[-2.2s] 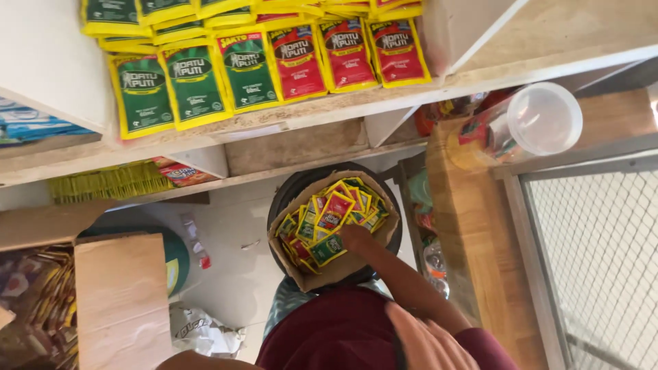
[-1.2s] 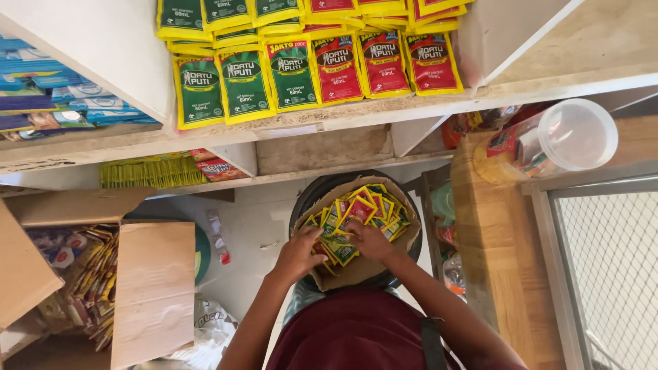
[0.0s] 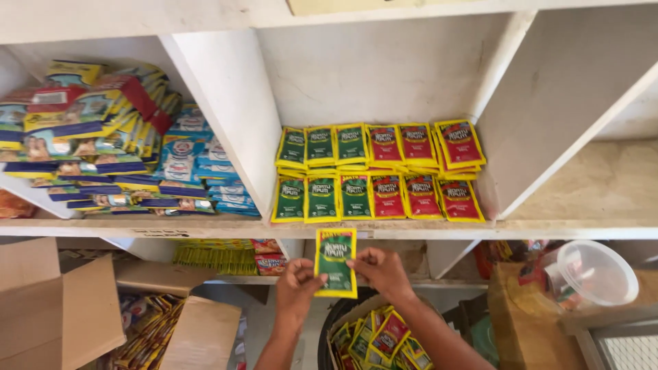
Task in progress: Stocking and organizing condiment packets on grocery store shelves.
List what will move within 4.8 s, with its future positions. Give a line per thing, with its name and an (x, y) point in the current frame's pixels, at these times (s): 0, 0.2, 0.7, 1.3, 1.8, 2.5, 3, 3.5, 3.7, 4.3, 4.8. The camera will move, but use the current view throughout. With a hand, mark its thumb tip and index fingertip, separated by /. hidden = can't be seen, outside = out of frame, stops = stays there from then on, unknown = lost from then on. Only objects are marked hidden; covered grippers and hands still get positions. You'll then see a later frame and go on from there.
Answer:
green Datu Puti vinegar packet: (335, 262) (317, 226) (301, 193) stops
red Datu Puti soy sauce packets: (390, 334) (390, 334) (390, 334) (390, 334) (390, 334) (390, 334) (390, 334) (397, 332) (394, 335) (390, 349) (427, 306)
left hand: (324, 277)/(315, 265) (304, 241)/(299, 232) (293, 210)/(294, 206) (328, 226)/(306, 202) (323, 228)/(305, 202) (333, 198)/(321, 179) (339, 194)/(327, 173) (380, 351)/(383, 343) outside/(376, 365) outside/(375, 369) (415, 309)/(417, 298)
right hand: (351, 262)/(355, 265) (330, 225)/(334, 229) (312, 197)/(316, 200) (310, 192)/(309, 179) (344, 204)/(335, 187) (342, 249)/(337, 227) (406, 367)/(402, 364) (414, 344)/(407, 327) (406, 335)/(401, 311) (395, 352)/(398, 339) (448, 323)/(446, 320)

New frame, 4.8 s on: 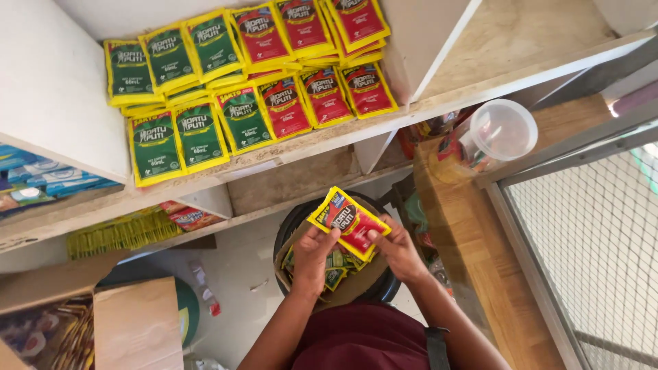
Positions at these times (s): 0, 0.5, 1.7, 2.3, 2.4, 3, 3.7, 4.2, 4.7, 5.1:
red Datu Puti soy sauce packets: (350, 223) (350, 198) (372, 92) (374, 92) (375, 91) (368, 85) stops
red Datu Puti soy sauce packet: hidden hidden hidden hidden hidden (342, 223) (342, 223) (328, 235) (331, 253) (338, 243)
left hand: (337, 233)/(338, 219) (343, 205)/(340, 191) (355, 96)/(347, 88) (339, 98)/(341, 90) (337, 100)/(342, 86) (337, 90)/(344, 75) (331, 259)/(332, 254) (321, 299)/(322, 291) (331, 287)/(319, 257) (339, 247)/(337, 237)
right hand: (371, 233)/(370, 230) (371, 201)/(367, 198) (398, 139)/(397, 119) (369, 141)/(388, 107) (378, 147)/(394, 115) (373, 245)/(365, 236) (350, 246)/(343, 230) (334, 235)/(333, 224) (337, 252)/(330, 251) (362, 224)/(348, 216)

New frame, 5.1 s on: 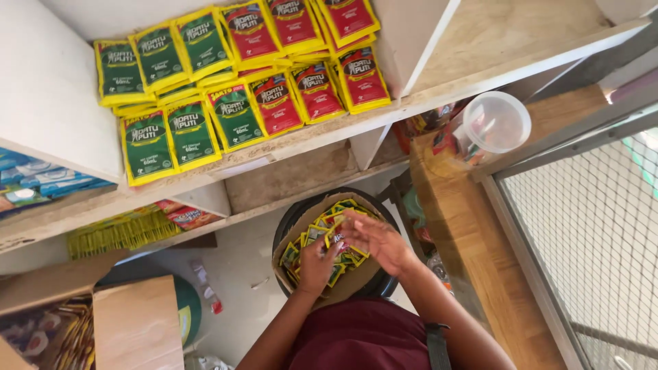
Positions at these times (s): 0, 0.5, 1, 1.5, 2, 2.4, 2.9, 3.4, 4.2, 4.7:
red Datu Puti soy sauce packet: (336, 242) (337, 225) (331, 228) (339, 220) (341, 211) (330, 159) (321, 103) (321, 104) (322, 103) (319, 95)
left hand: (339, 245)/(337, 236) (336, 233)/(338, 222) (322, 215)/(328, 210) (334, 222)/(332, 206) (328, 215)/(324, 199) (312, 158)/(308, 146) (307, 100)/(300, 99) (307, 104)/(305, 97) (301, 106)/(301, 92) (313, 139)/(310, 124)
right hand: (361, 222)/(348, 214) (359, 232)/(355, 231) (359, 228)/(351, 230) (355, 212)/(351, 215) (360, 207)/(353, 211) (351, 166)/(348, 147) (341, 104)/(343, 102) (342, 107)/(344, 105) (350, 145)/(350, 137) (363, 242)/(360, 239)

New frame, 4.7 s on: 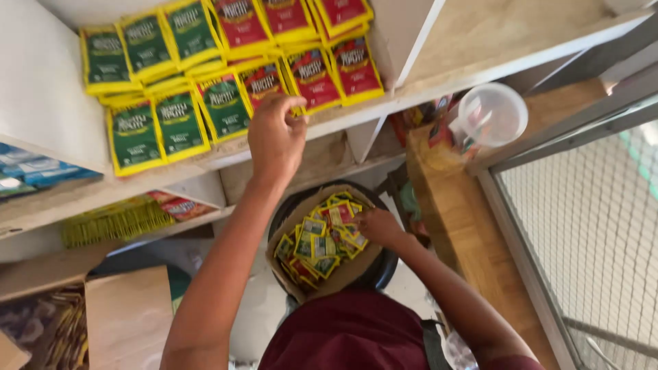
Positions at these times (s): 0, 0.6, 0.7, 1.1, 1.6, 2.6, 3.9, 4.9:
red Datu Puti soy sauce packet: (338, 214) (338, 214) (338, 214) (331, 215) (316, 244) (314, 243) (281, 128) (270, 95)
left hand: (304, 121)/(301, 106) (315, 268)/(317, 259) (314, 271)/(315, 262) (318, 268)/(320, 262) (292, 225)/(322, 235) (315, 214)/(319, 211) (274, 138)/(267, 122) (266, 105)/(255, 94)
right hand: (357, 227)/(354, 224) (344, 240)/(341, 220) (342, 239)/(342, 219) (338, 236)/(338, 218) (332, 267)/(323, 247) (335, 211)/(336, 210) (299, 130)/(302, 129) (282, 102)/(271, 74)

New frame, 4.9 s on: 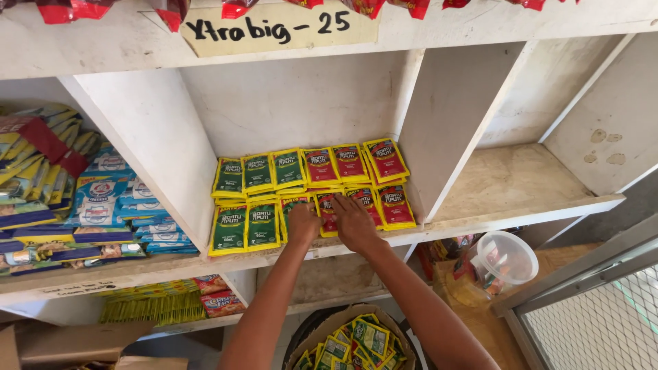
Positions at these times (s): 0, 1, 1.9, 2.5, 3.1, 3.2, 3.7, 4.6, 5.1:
left hand: (322, 219)/(315, 211) (334, 219)/(331, 206) (360, 220)/(353, 196) (365, 222)/(359, 197) (366, 220)/(359, 199) (367, 218)/(358, 200) (365, 212)/(354, 212) (326, 353)/(328, 348) outside
right hand: (336, 218)/(332, 199) (370, 226)/(368, 204) (376, 227)/(394, 205) (374, 230)/(385, 205) (374, 180)/(374, 182) (375, 179)/(376, 181) (380, 192)/(380, 165) (374, 366)/(368, 360) (374, 356)/(379, 336)

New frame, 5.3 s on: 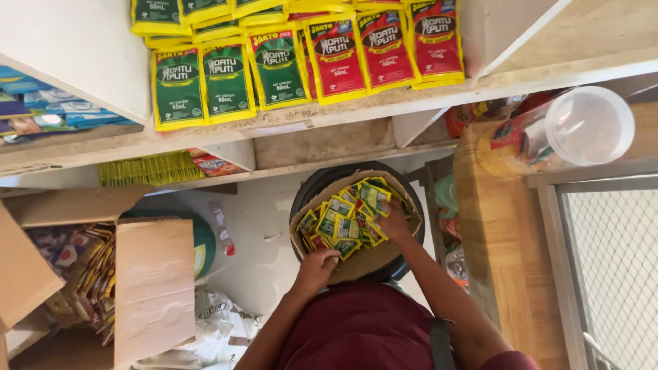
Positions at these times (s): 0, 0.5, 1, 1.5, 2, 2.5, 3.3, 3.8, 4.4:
green Datu Puti vinegar packet: hidden (343, 223) (350, 227) (352, 233) (344, 219) (294, 129) (279, 68) (278, 62) (278, 62)
left hand: (335, 258)/(339, 252) (332, 217)/(339, 216) (349, 234)/(350, 217) (337, 206)/(346, 208) (343, 230)/(337, 202) (277, 130)/(269, 113) (266, 73)/(259, 66) (261, 68)/(257, 64) (318, 63)/(299, 23)
right hand: (374, 217)/(382, 200) (356, 260)/(349, 242) (366, 211)/(366, 198) (367, 204)/(363, 205) (359, 205)/(359, 205) (315, 114)/(318, 121) (302, 59)/(306, 53) (327, 55)/(330, 49) (370, 208)/(369, 201)

